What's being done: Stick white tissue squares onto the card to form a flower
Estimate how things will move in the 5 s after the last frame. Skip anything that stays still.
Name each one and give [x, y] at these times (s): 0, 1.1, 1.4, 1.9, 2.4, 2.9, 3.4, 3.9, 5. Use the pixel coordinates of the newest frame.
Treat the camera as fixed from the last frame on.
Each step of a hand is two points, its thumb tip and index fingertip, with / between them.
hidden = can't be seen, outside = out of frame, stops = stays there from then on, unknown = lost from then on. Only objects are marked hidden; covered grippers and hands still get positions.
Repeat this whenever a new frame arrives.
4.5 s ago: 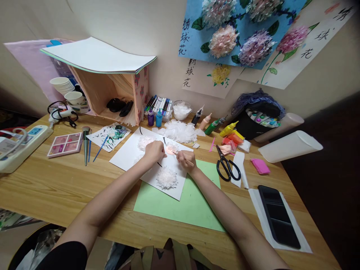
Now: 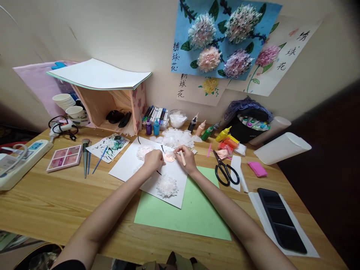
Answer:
wooden sculpting stick: [182, 156] [189, 146] [186, 163] [183, 165] [183, 159] [182, 144] [195, 159] [197, 154] [190, 150]
right hand: [176, 152]/[177, 153] [188, 141]/[183, 147] [186, 159]/[184, 167] [179, 161]/[178, 167] [179, 152]/[178, 161] [176, 139]/[176, 148] [191, 153]/[188, 158] [194, 149]/[194, 151] [184, 148]/[187, 148]

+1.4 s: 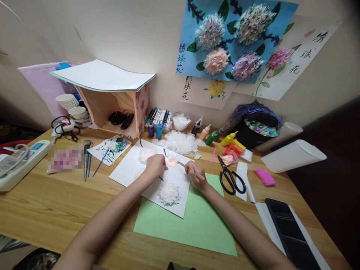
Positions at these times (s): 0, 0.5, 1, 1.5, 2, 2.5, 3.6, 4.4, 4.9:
wooden sculpting stick: [189, 169] [186, 171] [186, 164] [185, 148] [199, 165] [201, 160] [194, 155] [182, 165] [177, 168]
white tissue square: hidden hidden hidden hidden hidden hidden [182, 154] [164, 154] [162, 155]
left hand: [165, 168]/[164, 168] [166, 169]/[164, 168] [166, 169]/[164, 167] [166, 168]/[163, 168] [164, 168]/[163, 168] [164, 168]/[165, 170] [166, 168]/[165, 169] [161, 154]/[161, 155] [160, 153]/[160, 155]
right hand: [189, 165]/[187, 174] [182, 166]/[181, 173] [183, 157]/[181, 166] [179, 143]/[179, 152] [195, 158]/[191, 164] [198, 154]/[198, 157] [188, 153]/[191, 153] [181, 161]/[175, 167] [176, 166]/[173, 171]

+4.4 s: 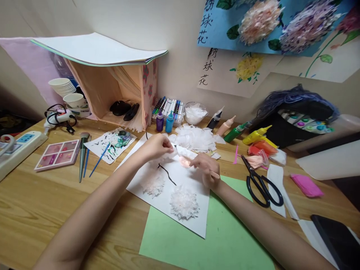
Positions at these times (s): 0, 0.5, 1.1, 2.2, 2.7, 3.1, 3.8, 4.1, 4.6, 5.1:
wooden sculpting stick: [202, 167] [196, 170] [191, 168] [189, 169] [193, 163] [200, 162] [197, 162] [200, 160] [197, 161] [197, 165]
left hand: [172, 151]/[172, 152] [171, 150]/[171, 152] [174, 154]/[175, 156] [179, 152]/[179, 154] stops
right hand: [202, 161]/[191, 168] [195, 169]/[190, 174] [187, 164]/[187, 170] [185, 167]/[185, 172] [188, 157]/[191, 166] [194, 155]/[192, 165] [191, 154]/[192, 165] [195, 152]/[192, 163] [192, 155]/[193, 166] [194, 158]/[193, 168]

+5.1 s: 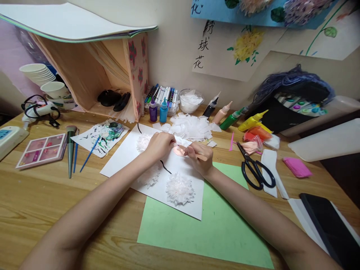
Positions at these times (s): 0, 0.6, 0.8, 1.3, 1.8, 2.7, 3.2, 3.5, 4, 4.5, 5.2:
wooden sculpting stick: [192, 154] [194, 148] [194, 152] [193, 146] [209, 140] [212, 139] [197, 145] [214, 144] [204, 157] [205, 155] [196, 160]
white tissue square: hidden hidden hidden hidden hidden [198, 139] [181, 150] [182, 155] [180, 153] [183, 151] [182, 149]
left hand: [172, 142]/[174, 144] [172, 142]/[175, 145] [173, 142]/[174, 144] [172, 142]/[174, 145] [173, 141]/[174, 144] [174, 136]/[172, 143] [179, 146]/[179, 146] [180, 152]/[180, 153] [177, 149]/[179, 151] [180, 148]/[181, 151] [180, 145]/[179, 147]
right hand: [189, 146]/[188, 157] [188, 140]/[188, 154] [191, 144]/[187, 156] [189, 139]/[187, 151] [201, 134]/[199, 134] [202, 137]/[205, 138] [187, 150]/[189, 150] [210, 140]/[202, 141] [209, 151]/[200, 162] [210, 149]/[199, 159] [193, 158]/[191, 163]

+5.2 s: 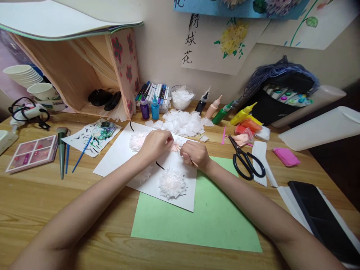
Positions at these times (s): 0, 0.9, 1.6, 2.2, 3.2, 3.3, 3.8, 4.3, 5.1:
wooden sculpting stick: [186, 155] [190, 156] [191, 137] [188, 149] [190, 133] [190, 135] [197, 138] [186, 125] [191, 129]
left hand: [171, 141]/[171, 143] [174, 144]/[175, 146] [157, 142]/[161, 145] [155, 142]/[158, 146] stops
right hand: [183, 153]/[181, 158] [192, 153]/[186, 161] [194, 124]/[187, 138] [188, 141]/[186, 152] [190, 123]/[184, 136] [187, 125]/[184, 138] [192, 130]/[189, 139] [178, 127]/[181, 129] [179, 132]/[187, 131]

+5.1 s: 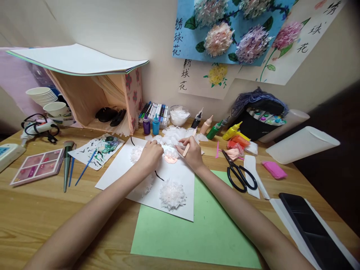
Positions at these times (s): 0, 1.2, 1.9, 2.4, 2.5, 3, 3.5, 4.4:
wooden sculpting stick: [189, 144] [194, 146] [186, 152] [185, 152] [188, 153] [182, 165] [182, 161] [186, 166]
white tissue square: [178, 145] [175, 152] [168, 153] [166, 159] [167, 161] [164, 160] [164, 160] [168, 158]
left hand: [157, 154]/[159, 160] [166, 148]/[164, 147] [169, 149]/[170, 146] [162, 157]/[163, 159] [165, 157]/[166, 158] [163, 156]/[164, 157] [163, 158]/[165, 158] [167, 154]/[169, 155]
right hand: [178, 146]/[185, 146] [182, 147]/[189, 149] [173, 155]/[182, 155] [188, 148]/[177, 147] [191, 149]/[179, 152] [181, 161]/[179, 172] [178, 157]/[177, 167] [185, 162]/[182, 171]

